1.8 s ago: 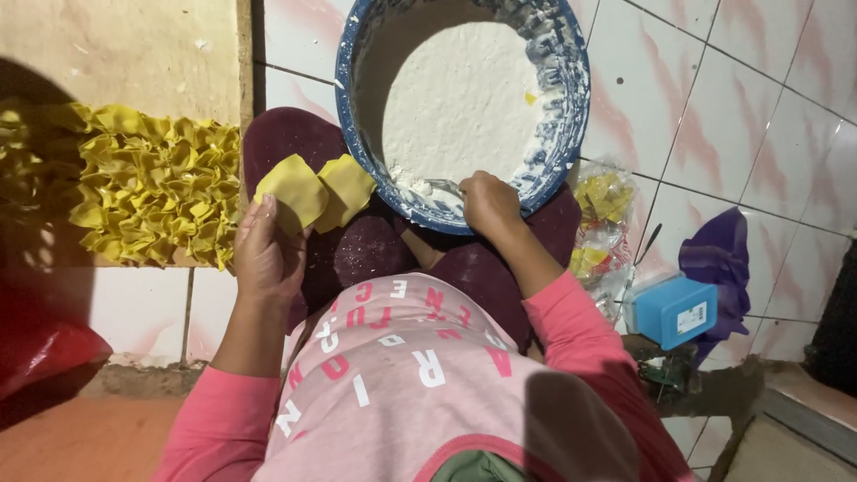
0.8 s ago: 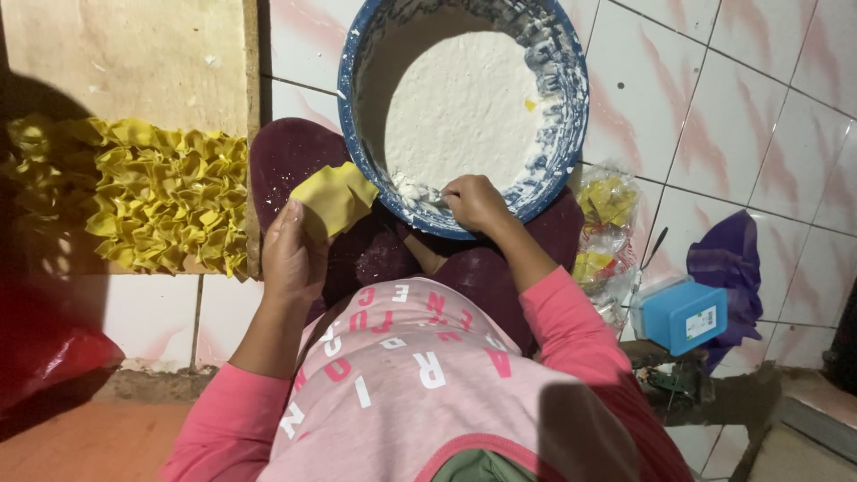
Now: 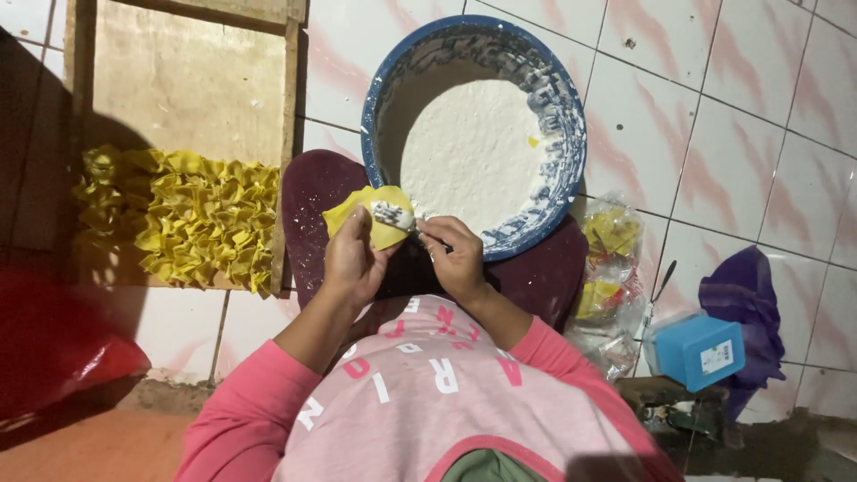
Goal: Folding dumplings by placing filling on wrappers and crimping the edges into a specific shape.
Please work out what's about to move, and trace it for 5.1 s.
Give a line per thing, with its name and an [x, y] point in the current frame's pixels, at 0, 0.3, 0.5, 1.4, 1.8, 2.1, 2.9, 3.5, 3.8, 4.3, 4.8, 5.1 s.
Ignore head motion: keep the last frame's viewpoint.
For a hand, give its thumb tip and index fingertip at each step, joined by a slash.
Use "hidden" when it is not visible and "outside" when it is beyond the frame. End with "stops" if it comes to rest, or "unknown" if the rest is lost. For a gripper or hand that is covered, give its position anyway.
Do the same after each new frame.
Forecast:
metal fork: [412, 225] [414, 227] [432, 221] [454, 216] [425, 231] [444, 224] [425, 235] [428, 226] [425, 232] [421, 242] [414, 246] [409, 253]
yellow dumpling wrapper: [384, 217] [375, 213] [368, 207] [354, 216] [397, 243] [374, 229] [397, 248] [403, 247] [391, 245] [396, 246] [391, 241] [388, 243]
left hand: [356, 207]/[372, 204] [343, 204]/[360, 201] [341, 201]/[353, 202] [332, 208]/[346, 207] [371, 222]/[371, 246] [346, 214]/[354, 221] [389, 227]/[393, 256] [395, 225]/[395, 264] [382, 221]/[403, 212] [392, 238]/[401, 227] [396, 243]/[397, 231] [392, 248]/[396, 236]
right hand: [420, 235]/[417, 225] [430, 236]/[427, 228] [438, 232]/[434, 226] [467, 222]/[461, 218] [440, 236]/[435, 227] [447, 226]/[444, 216] [414, 246]/[416, 234] [406, 245]/[417, 235] [406, 242]/[411, 239] [400, 245]/[406, 241] [395, 246]/[401, 248] [396, 246]/[395, 248]

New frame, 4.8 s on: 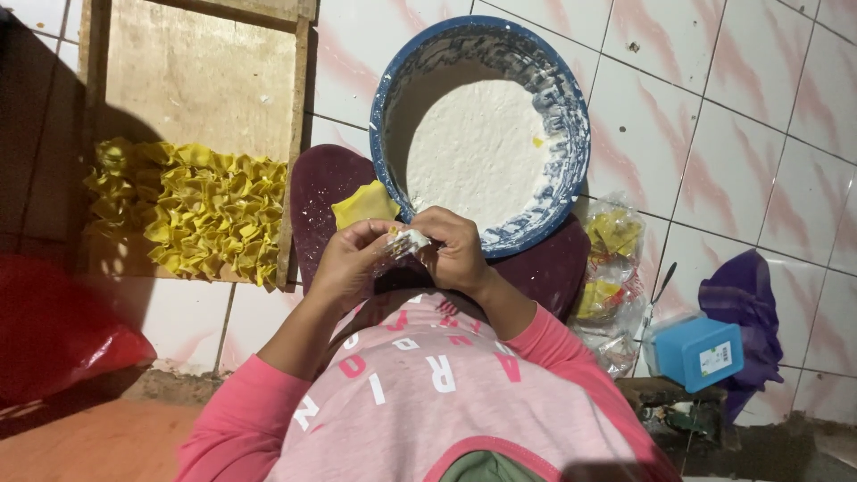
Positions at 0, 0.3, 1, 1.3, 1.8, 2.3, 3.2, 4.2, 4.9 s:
metal fork: [416, 240] [412, 247] [437, 218] [435, 218] [424, 218] [417, 226] [431, 210] [434, 207] [463, 217]
yellow dumpling wrapper: [394, 234] [390, 236] [400, 235] [397, 235] [405, 225] [396, 235] [155, 261] hidden hidden
left hand: [398, 236]/[399, 225] [395, 241]/[398, 229] [386, 236]/[389, 223] [395, 239]/[393, 223] [396, 243]/[401, 210] [400, 253]/[402, 224] [163, 262]/[150, 267] [308, 230]/[310, 219] [379, 235]/[376, 236]
right hand: [398, 239]/[403, 241] [398, 239]/[398, 241] [420, 234]/[420, 233] [415, 234]/[414, 234] [399, 237]/[411, 226] [400, 237]/[401, 236] [431, 212]/[428, 211] [431, 212]/[429, 206] [475, 223]/[467, 215]

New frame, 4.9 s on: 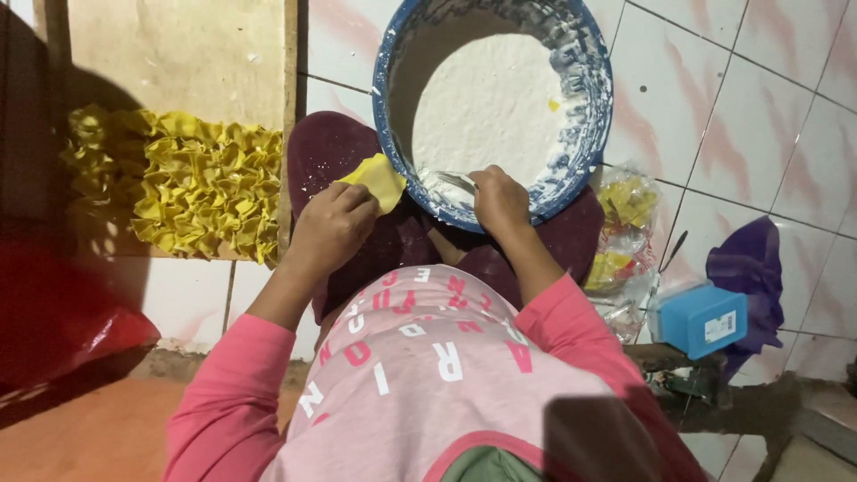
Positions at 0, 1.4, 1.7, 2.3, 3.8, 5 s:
metal fork: [467, 183] [462, 191] [469, 200] [422, 195] [458, 182] [463, 161]
yellow dumpling wrapper: [376, 183] [361, 200] [362, 202] [390, 193] [366, 183] [392, 180]
left hand: [379, 206]/[375, 207] [346, 200]/[347, 181] [338, 196]/[349, 186] [362, 183]/[377, 179] [326, 173]/[346, 170] [358, 146]/[375, 156]
right hand: [480, 190]/[472, 181] [472, 197]/[468, 199] [476, 202]/[471, 202] [428, 204]/[424, 195] [463, 182]/[461, 185] [457, 169]/[453, 163]

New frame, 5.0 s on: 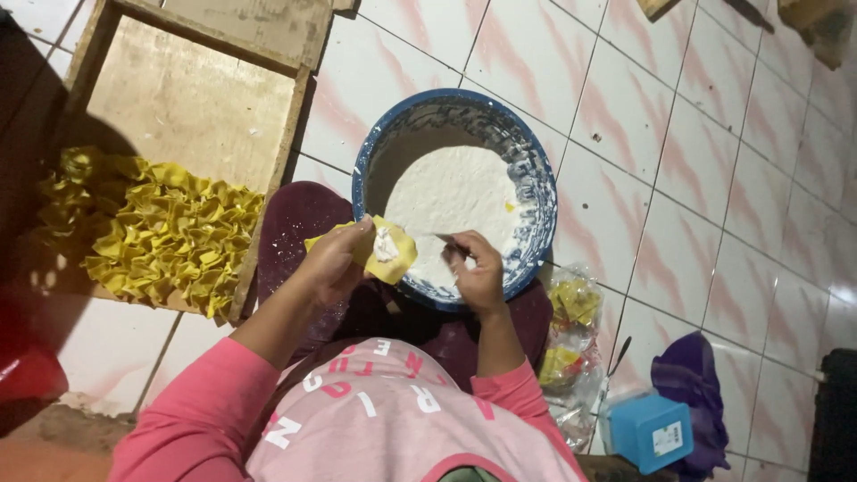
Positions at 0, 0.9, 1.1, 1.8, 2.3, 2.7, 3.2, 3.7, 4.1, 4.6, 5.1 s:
metal fork: [450, 241] [443, 268] [440, 270] [465, 258] [446, 271] [441, 281] [446, 254] [438, 251] [437, 253] [416, 251] [418, 251]
yellow dumpling wrapper: [388, 249] [406, 264] [407, 264] [404, 263] [408, 267] [405, 265] [406, 260] [410, 257] [411, 256] [366, 264] [141, 265]
left hand: [366, 218]/[377, 229] [404, 242]/[398, 279] [402, 238]/[407, 271] [391, 260]/[399, 255] [407, 267]/[407, 257] [407, 266]/[404, 257] [399, 261]/[401, 250] [401, 266]/[398, 252] [403, 264]/[407, 251] [375, 274]/[370, 255] [158, 267]/[142, 268]
right hand: [444, 247]/[442, 241] [411, 269]/[419, 245] [407, 270]/[410, 260] [412, 267]/[427, 255] [406, 269]/[417, 263] [409, 267]/[411, 265] [426, 260]/[423, 257] [400, 277]/[416, 255] [412, 261]/[417, 254] [403, 270]/[408, 261] [406, 257]/[411, 251]

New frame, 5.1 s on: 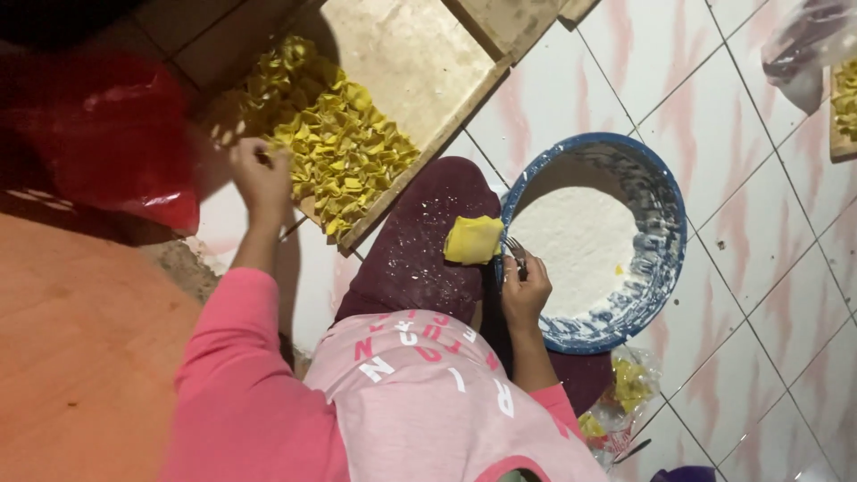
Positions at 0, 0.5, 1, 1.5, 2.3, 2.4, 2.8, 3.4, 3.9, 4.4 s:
metal fork: [518, 256] [523, 258] [527, 257] [529, 248] [523, 239] [522, 239] [517, 237] [516, 234] [534, 275] [524, 291]
wooden tray of dumplings: [355, 91] [355, 91] [355, 91] [355, 91] [351, 75] [356, 79] [367, 114] [380, 117] [414, 118] [414, 118]
left hand: [284, 157]/[272, 151] [229, 144]/[218, 142] [264, 128]/[233, 114] [448, 236]/[460, 225] [397, 172]/[401, 150] [400, 172]/[402, 159] [423, 185]/[409, 190] [409, 192]/[421, 176] [473, 255]/[483, 246] [475, 251]/[474, 248]
right hand: [505, 256]/[512, 252] [512, 256]/[513, 263] [517, 258]/[523, 251] [529, 261]/[527, 251] [520, 252]/[522, 246] [520, 252]/[521, 247] [514, 249]/[513, 243] [516, 247]/[516, 241] [535, 290]/[534, 282] [533, 296]/[530, 287]

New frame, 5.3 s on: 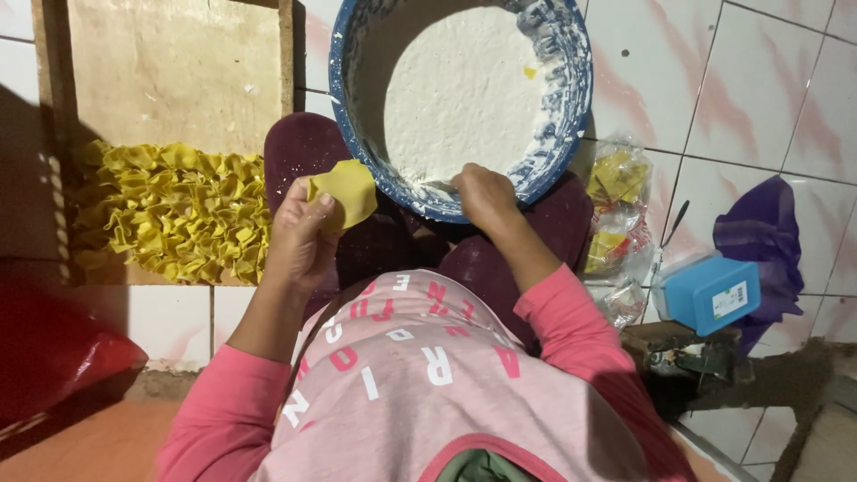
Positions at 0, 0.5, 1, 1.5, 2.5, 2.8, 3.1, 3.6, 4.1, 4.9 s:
metal fork: [449, 186] [454, 188] [439, 187] [404, 194] [416, 205] [426, 195] [418, 214] [404, 222] [443, 189] [417, 190]
yellow dumpling wrapper: [341, 195] [345, 197] [350, 185] [374, 184] [388, 213] [387, 203] [391, 213] [387, 210] [394, 212] [402, 207]
left hand: [329, 196]/[321, 184] [318, 191]/[330, 172] [324, 173]/[337, 154] [335, 176]/[355, 168] [378, 187]/[401, 200] [369, 195]/[390, 178] [389, 207]/[395, 194] [391, 219]/[391, 206] [386, 211]/[388, 196] [397, 217]/[398, 198]
right hand: [462, 186]/[461, 191] [467, 192]/[462, 194] [450, 197]/[442, 190] [415, 208]/[410, 199] [389, 223]/[390, 192] [401, 206]/[404, 202] [395, 218]/[397, 207] [391, 220]/[388, 213] [417, 206]/[415, 209] [408, 210]/[408, 206]

